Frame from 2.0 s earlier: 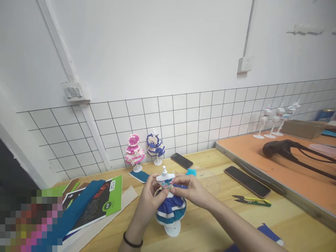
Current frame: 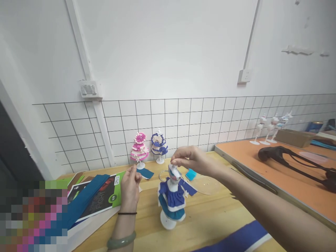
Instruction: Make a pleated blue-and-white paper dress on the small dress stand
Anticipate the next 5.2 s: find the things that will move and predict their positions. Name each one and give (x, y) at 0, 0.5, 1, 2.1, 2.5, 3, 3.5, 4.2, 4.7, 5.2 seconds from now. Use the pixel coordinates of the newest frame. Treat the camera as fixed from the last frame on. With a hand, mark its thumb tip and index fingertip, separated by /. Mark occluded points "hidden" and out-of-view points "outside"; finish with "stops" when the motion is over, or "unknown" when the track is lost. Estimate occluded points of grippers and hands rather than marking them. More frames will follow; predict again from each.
small dress stand with blue and teal skirt: (172, 195) (170, 182) (169, 182) (170, 179) stops
long blue paper strip with white edge: (239, 239) (239, 239) (239, 239) outside outside (236, 239) (225, 222) (245, 227) (258, 223) (263, 221)
left hand: (138, 164)/(136, 168) (116, 165)/(131, 174) (122, 163)/(130, 169) (113, 165)/(132, 163) (210, 233)/(209, 210) outside/(219, 248) (195, 231)/(198, 219) (207, 239)/(215, 233) (193, 229)/(196, 216) (190, 221)/(193, 207)
right hand: (171, 161)/(173, 168) (165, 154)/(171, 158) (165, 155)/(169, 156) outside outside (255, 227)/(244, 221) outside/(268, 236) (221, 242)/(206, 222) (229, 233)/(220, 228) (194, 211)/(197, 219)

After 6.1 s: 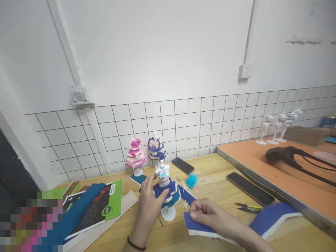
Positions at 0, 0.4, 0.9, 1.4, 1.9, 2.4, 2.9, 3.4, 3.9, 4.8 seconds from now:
small dress stand with blue and teal skirt: (166, 190) (166, 191) (163, 196) (170, 206) (172, 207) (178, 218) (194, 229) (197, 223) (177, 215) (183, 217)
long blue paper strip with white edge: (247, 230) (241, 225) (240, 218) (235, 218) (235, 220) (230, 218) (231, 215) (242, 217) (243, 216) (237, 209)
left hand: (165, 188)/(157, 175) (165, 187)/(157, 174) (161, 186)/(150, 169) (170, 194)/(166, 178) (173, 196)/(169, 181) (173, 214)/(182, 197) (189, 229)/(196, 210) (197, 223)/(188, 195) (180, 198)/(176, 182) (184, 195)/(186, 184)
right hand: (188, 212)/(195, 221) (181, 204)/(187, 211) (184, 198)/(188, 203) (189, 191)/(191, 199) (189, 191)/(192, 199) (197, 181)/(181, 183) (199, 179)/(193, 192) (197, 176)/(190, 186) (186, 201)/(194, 208) (188, 199)/(193, 207)

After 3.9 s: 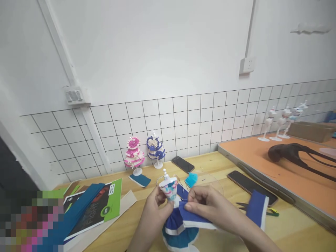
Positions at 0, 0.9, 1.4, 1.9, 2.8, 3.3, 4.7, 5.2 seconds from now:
small dress stand with blue and teal skirt: (175, 217) (181, 220) (182, 219) (182, 219) (179, 215) stops
long blue paper strip with white edge: (244, 220) (238, 212) (238, 211) (237, 211) (233, 209) (228, 207) stops
left hand: (178, 200)/(174, 184) (181, 198)/(184, 185) (184, 203)/(183, 188) (185, 202)/(184, 187) (178, 203)/(181, 195) (174, 201)/(177, 194) (175, 205)/(179, 191) (176, 205)/(180, 193)

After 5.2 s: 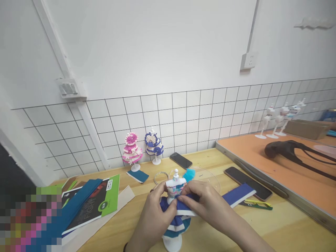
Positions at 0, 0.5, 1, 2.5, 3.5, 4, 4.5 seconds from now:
left hand: (174, 200)/(178, 188) (174, 199)/(178, 190) (176, 196)/(178, 190) (172, 201)/(177, 188) (171, 202)/(177, 189) (170, 196)/(169, 174) unknown
right hand: (183, 197)/(188, 204) (182, 196)/(187, 204) (182, 197)/(184, 202) (180, 202)/(180, 208) (179, 199)/(181, 206) (178, 198)/(174, 183) (180, 202)/(172, 177)

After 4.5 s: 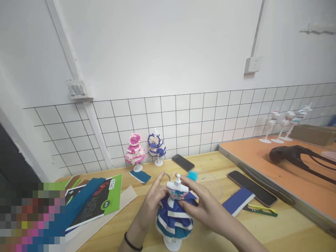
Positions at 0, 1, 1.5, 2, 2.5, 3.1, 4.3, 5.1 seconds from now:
small dress stand with blue and teal skirt: (174, 212) (184, 200) (179, 203) (178, 207) (176, 208) (174, 208) stops
right hand: (183, 202)/(175, 177) (187, 189)/(181, 172) (185, 192)/(180, 167) (185, 198)/(179, 170) (183, 201)/(178, 169) (180, 199)/(176, 190) (181, 202)/(179, 209) (178, 198)/(180, 201)

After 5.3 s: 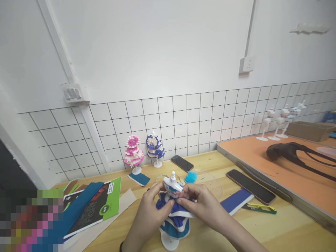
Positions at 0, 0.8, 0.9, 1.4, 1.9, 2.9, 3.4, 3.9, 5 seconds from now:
small dress stand with blue and teal skirt: (173, 211) (171, 210) (169, 209) (166, 208) (165, 210) (168, 210) (168, 211) (168, 210) (171, 210)
long blue paper strip with white edge: (224, 206) (224, 206) (224, 206) (214, 208) (220, 210) (215, 209) (218, 211) (221, 210) (221, 209)
left hand: (171, 201)/(173, 188) (171, 196)/(172, 189) (169, 194)/(170, 188) (166, 193)/(166, 187) (166, 196)/(168, 190) (167, 200)/(165, 176) (167, 200)/(164, 174) (166, 202)/(165, 175) (169, 203)/(166, 178)
right hand: (177, 199)/(179, 203) (180, 199)/(180, 200) (180, 202)/(179, 199) (175, 211)/(173, 217) (176, 205)/(174, 202) (173, 203)/(172, 206) (175, 203)/(174, 207) (175, 206)/(172, 210) (176, 203)/(178, 207)

